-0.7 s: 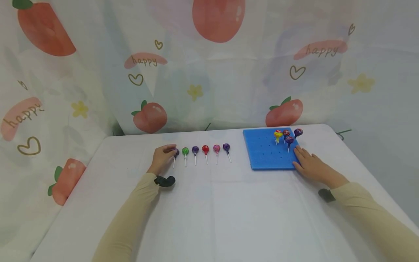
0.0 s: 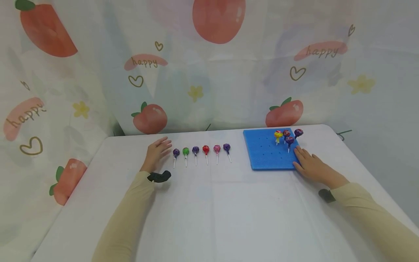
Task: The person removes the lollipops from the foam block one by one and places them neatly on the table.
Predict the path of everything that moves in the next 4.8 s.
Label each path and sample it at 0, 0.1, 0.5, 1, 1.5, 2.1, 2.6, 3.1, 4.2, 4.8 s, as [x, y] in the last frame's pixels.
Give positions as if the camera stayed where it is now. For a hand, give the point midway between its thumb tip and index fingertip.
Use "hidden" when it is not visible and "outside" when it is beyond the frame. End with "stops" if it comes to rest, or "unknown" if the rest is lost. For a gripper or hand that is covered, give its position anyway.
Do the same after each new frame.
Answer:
yellow lollipop: [278, 135] [278, 135] [278, 135] [278, 135] [278, 135] [278, 135] [278, 136] [279, 136] [273, 135] [263, 139]
left hand: [175, 139] [177, 136] [200, 128] [240, 125] [267, 130] [282, 132] [286, 133] [286, 134] [280, 133] [271, 137]

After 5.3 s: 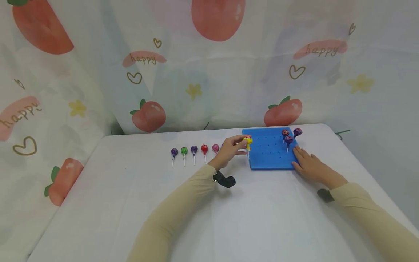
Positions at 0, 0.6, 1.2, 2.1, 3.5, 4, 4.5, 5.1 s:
yellow lollipop: [248, 140] [229, 143] [209, 144] [179, 145] [165, 151] stops
left hand: [256, 139] [237, 140] [217, 141] [187, 143] [174, 148] stops

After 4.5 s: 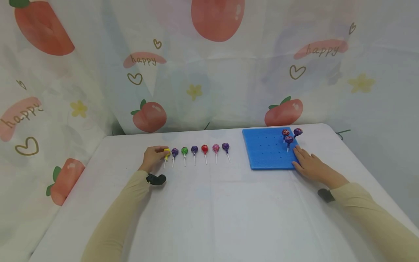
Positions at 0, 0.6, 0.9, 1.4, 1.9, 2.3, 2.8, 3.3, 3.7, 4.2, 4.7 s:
left hand: [176, 150] [174, 150] [174, 152] [172, 153] [172, 154] [170, 154] [172, 157] [170, 158] [172, 157] stops

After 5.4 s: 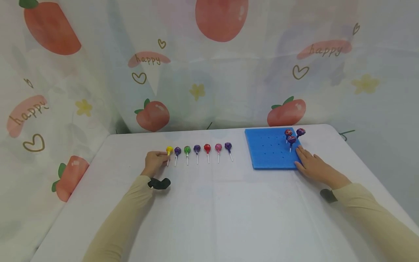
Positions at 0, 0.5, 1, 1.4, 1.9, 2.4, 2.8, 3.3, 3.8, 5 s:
left hand: [176, 155] [174, 157] [174, 157] [173, 155] [174, 157] [171, 154] [169, 143] [205, 129] [244, 130] [292, 140]

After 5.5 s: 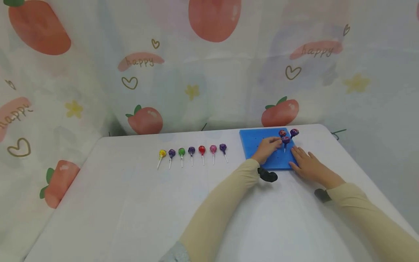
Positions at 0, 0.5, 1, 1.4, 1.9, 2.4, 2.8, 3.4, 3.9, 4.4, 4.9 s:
purple lollipop: [286, 140] [287, 141] [285, 140] [283, 138] [271, 141] [250, 144] [239, 147] [226, 153] [205, 150] [184, 151] [160, 151]
left hand: [288, 139] [292, 139] [290, 137] [288, 134] [278, 140] [258, 141] [248, 145] [236, 153] [215, 150] [194, 150] [170, 151]

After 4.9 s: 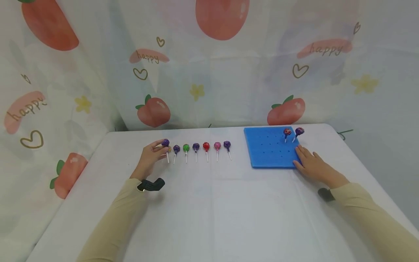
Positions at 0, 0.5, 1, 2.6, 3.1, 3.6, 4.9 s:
purple lollipop: [165, 143] [155, 146] [158, 147] [159, 149] stops
left hand: [175, 144] [165, 145] [165, 148] [165, 151] [164, 149] [172, 137] [253, 125]

